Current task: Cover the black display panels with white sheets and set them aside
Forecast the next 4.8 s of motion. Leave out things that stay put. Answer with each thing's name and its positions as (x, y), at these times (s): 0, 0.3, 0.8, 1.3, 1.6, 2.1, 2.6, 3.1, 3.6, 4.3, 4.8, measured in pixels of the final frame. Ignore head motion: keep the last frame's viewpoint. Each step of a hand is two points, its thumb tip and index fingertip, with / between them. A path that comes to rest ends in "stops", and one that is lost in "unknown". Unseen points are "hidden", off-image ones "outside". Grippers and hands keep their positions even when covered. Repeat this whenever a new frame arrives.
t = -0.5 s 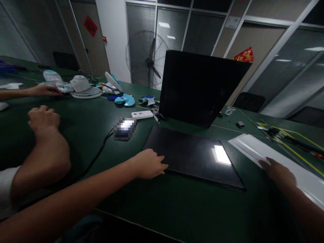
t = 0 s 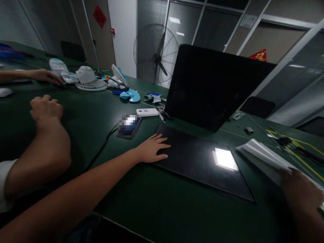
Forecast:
glossy white sheet: (281, 169) (257, 167) (203, 165) (195, 156) (195, 156) (195, 156) (195, 156) hidden hidden hidden hidden
translucent white sheet: hidden (277, 169) (277, 169) (277, 169) (277, 169) (290, 172) (282, 165) (217, 159) (198, 156) (195, 156) (195, 156)
left hand: (167, 157)/(170, 146) (166, 151)/(169, 139) (165, 149)/(167, 139) (162, 147)/(161, 139) (162, 146)/(161, 138) (161, 144)/(161, 139) (161, 144)/(161, 138) (163, 143)/(162, 138) (165, 144)/(163, 145) (161, 143)/(162, 142) (160, 143)/(161, 142)

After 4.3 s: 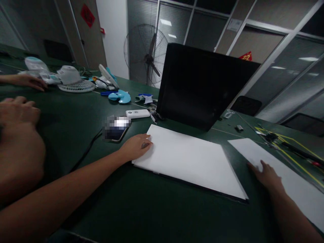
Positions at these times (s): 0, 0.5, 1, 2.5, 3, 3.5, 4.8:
translucent white sheet: (279, 174) (278, 172) (252, 171) (185, 157) (185, 157) (185, 157) hidden
translucent white sheet: hidden hidden (281, 172) (281, 172) (279, 173) (269, 176) (185, 158)
left hand: (151, 145)/(152, 144) (150, 145)/(152, 144) (149, 145)/(152, 144) (148, 148)/(152, 142) (148, 146)/(152, 142) (148, 145)/(151, 142) (152, 147)/(152, 137)
right hand: (250, 161)/(259, 160) (254, 164)/(256, 160) (234, 160)/(232, 157) (262, 163)/(263, 166) (250, 162)/(255, 163) (245, 159)/(247, 163) (188, 191)/(176, 177)

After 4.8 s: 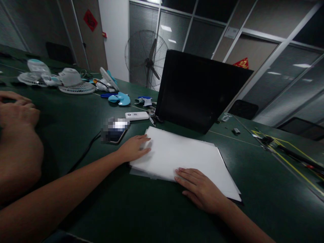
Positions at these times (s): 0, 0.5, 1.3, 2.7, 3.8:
left hand: (151, 149)/(150, 139) (150, 149)/(151, 140) (147, 149)/(150, 145) stops
right hand: (185, 193)/(174, 179) (183, 194)/(175, 171) (224, 161)/(222, 158) unknown

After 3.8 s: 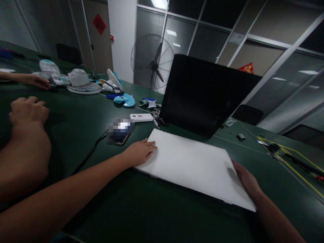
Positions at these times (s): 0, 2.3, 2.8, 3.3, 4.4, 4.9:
black display panel: hidden hidden hidden (253, 209) (276, 218) (242, 210)
translucent white sheet: (192, 163) (219, 183) (277, 224) (292, 210) hidden (292, 190)
left hand: (152, 153)/(157, 148) (167, 180)/(169, 179) (217, 204)/(212, 202) (246, 198)/(243, 193) (240, 194)/(238, 193) (191, 205)/(199, 196)

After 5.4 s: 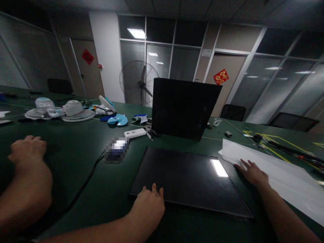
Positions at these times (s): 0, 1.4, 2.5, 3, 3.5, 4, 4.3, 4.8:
black display panel: (187, 179) (153, 179) hidden hidden hidden hidden hidden hidden
translucent white sheet: hidden (249, 169) (262, 169) (242, 166) (188, 163) (183, 163) stops
translucent white sheet: (276, 172) (193, 167) (184, 165) (184, 165) (184, 165) hidden hidden hidden
left hand: (156, 206)/(162, 193) (150, 152)/(152, 148) (154, 156)/(155, 151) (155, 160)/(154, 150) (155, 157)/(154, 151) (155, 158)/(153, 149) (154, 158)/(153, 151) (153, 158)/(153, 152)
right hand: (237, 163)/(243, 160) (162, 180)/(162, 177) (230, 161)/(233, 159) (220, 157)/(221, 155) (197, 169)/(193, 162) (210, 164)/(211, 165) (214, 162)/(215, 163) (231, 164)/(234, 163)

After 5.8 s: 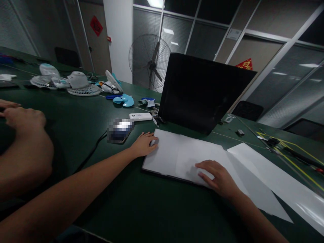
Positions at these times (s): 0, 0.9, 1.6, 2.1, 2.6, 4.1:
glossy white sheet: (281, 179) (281, 179) (281, 179) (281, 179) (281, 179) (301, 199)
translucent white sheet: (223, 169) (195, 167) (190, 159) stops
right hand: (201, 171)/(197, 165) (209, 163)/(208, 160) (218, 160)/(218, 158) (216, 161)/(216, 158) (224, 161)/(229, 160) (242, 164)/(248, 162)

